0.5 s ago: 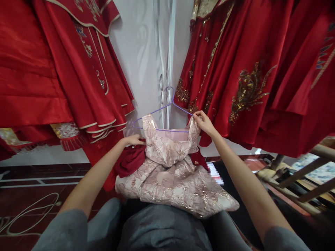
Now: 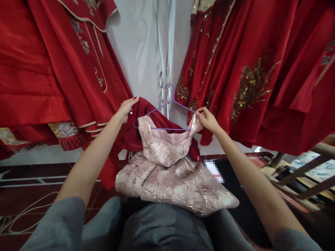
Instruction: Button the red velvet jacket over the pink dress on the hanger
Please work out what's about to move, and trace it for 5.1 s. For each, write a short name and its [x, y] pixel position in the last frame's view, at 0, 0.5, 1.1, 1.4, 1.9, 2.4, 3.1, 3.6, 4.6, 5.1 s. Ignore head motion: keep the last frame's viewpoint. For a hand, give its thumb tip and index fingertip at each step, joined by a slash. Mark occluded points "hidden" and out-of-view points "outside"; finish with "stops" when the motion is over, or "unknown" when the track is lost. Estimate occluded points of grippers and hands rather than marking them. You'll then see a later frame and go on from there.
red velvet jacket: [154, 122] [163, 122] [160, 122] [160, 121] [170, 118] [170, 120] [169, 122] [166, 120] [168, 134] [168, 136]
pink brocade dress: [170, 172] [170, 185] stops
left hand: [140, 97]/[141, 100] [157, 116]/[155, 117] [153, 119]/[154, 116] [149, 116]/[150, 117] [140, 114]/[144, 106] [134, 118]/[138, 111] [147, 124]/[146, 124] [145, 126]/[143, 122] [165, 127]/[166, 123] [166, 131]/[166, 129]
right hand: [196, 113]/[197, 113] [184, 104]/[184, 114] [178, 109]/[176, 117] [180, 107]/[177, 122] [198, 110]/[195, 104] [209, 119]/[208, 113] [193, 131]/[193, 126] [183, 134]/[185, 123] [173, 128]/[173, 126] [171, 129]/[171, 127]

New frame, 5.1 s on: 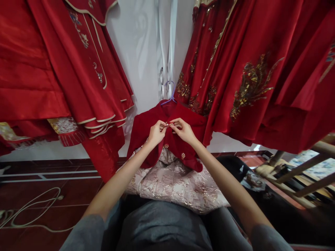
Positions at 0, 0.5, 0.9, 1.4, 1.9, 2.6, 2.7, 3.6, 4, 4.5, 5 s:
left hand: [166, 128]/[166, 126] [167, 128]/[168, 127] [169, 127]/[169, 127] [169, 127]/[169, 127] [170, 126]/[171, 126] [172, 141]/[172, 143] [167, 141]/[166, 143] [152, 132]/[150, 133] [151, 135]/[151, 134] [155, 138]/[156, 135] [154, 140]/[154, 135]
right hand: [171, 126]/[171, 124] [171, 125]/[171, 123] [172, 124]/[172, 122] [171, 125]/[172, 123] [172, 130]/[173, 121] [178, 146]/[176, 140] [176, 145]/[175, 142] [168, 147]/[167, 144] [168, 147]/[167, 144] [168, 148]/[167, 145] [157, 136]/[158, 133]

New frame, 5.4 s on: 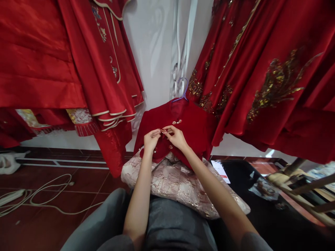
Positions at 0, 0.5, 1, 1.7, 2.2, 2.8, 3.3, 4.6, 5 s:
left hand: [160, 136]/[160, 130] [162, 133]/[161, 130] [161, 134]/[161, 131] [162, 134]/[161, 132] [158, 145]/[155, 146] [162, 155]/[164, 150] [157, 155]/[160, 152] [156, 153]/[158, 149] [160, 153]/[161, 149]
right hand: [165, 133]/[163, 130] [164, 132]/[162, 131] [164, 132]/[162, 131] [164, 132]/[162, 131] [176, 147]/[176, 148] [167, 152]/[169, 150] [166, 153]/[168, 150] [165, 151]/[166, 148] [170, 149]/[170, 147]

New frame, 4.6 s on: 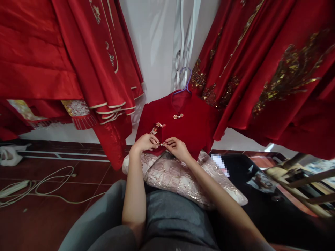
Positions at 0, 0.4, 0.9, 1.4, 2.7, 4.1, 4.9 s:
left hand: [157, 147]/[159, 143] [161, 147]/[162, 143] [163, 147]/[161, 145] [162, 145]/[161, 143] [160, 146]/[161, 144] [165, 121]/[167, 125] [182, 115]/[181, 115]
right hand: [166, 145]/[167, 142] [171, 143]/[171, 141] [168, 147]/[168, 145] [168, 148]/[167, 144] [166, 150]/[166, 146] [171, 147]/[176, 143] [191, 150]/[186, 145]

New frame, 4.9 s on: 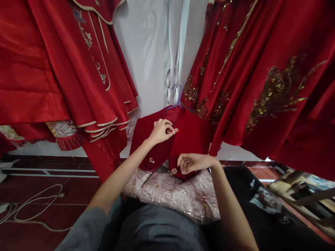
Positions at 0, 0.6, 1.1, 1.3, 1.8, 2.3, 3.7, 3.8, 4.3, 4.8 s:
red velvet jacket: [172, 142] [170, 133] [174, 131] [173, 116] [171, 118] [135, 147] [143, 136] stops
pink brocade dress: [169, 192] [169, 192] [169, 192] [169, 192] [169, 192] [175, 173] [178, 176] [180, 176] [180, 178] [180, 175]
left hand: [175, 132]/[174, 132] [175, 131]/[174, 130] [151, 129]/[150, 113] [141, 123]/[143, 114] [143, 129]/[142, 126] [140, 147]/[141, 146] [182, 135]/[180, 138] [183, 139]/[180, 141] [181, 142]/[179, 144] [185, 144]/[182, 146]
right hand: [184, 174]/[179, 166] [179, 161]/[175, 157] [173, 129]/[183, 123] [187, 126]/[197, 121] [197, 120]/[201, 118] [205, 114]/[208, 127] [204, 133]/[203, 135] [208, 128]/[207, 130] [227, 131]/[227, 133] [209, 117]/[208, 118]

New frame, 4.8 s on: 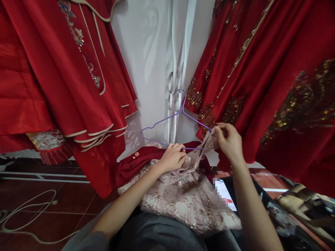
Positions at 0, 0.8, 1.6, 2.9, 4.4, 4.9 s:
red velvet jacket: [136, 162] [136, 162] [130, 167] [165, 134] [177, 137] [177, 144]
pink brocade dress: [182, 191] [174, 185] [173, 185] [170, 185] stops
left hand: [189, 158]/[185, 160] [133, 138]/[135, 138] [144, 154]/[144, 152] [154, 118]/[153, 121] [145, 133]/[146, 127] [170, 146]/[172, 139]
right hand: [217, 128]/[216, 129] [210, 127]/[211, 129] [208, 128]/[210, 131] [183, 124]/[186, 124] [203, 143]/[209, 141] [192, 147]/[199, 134]

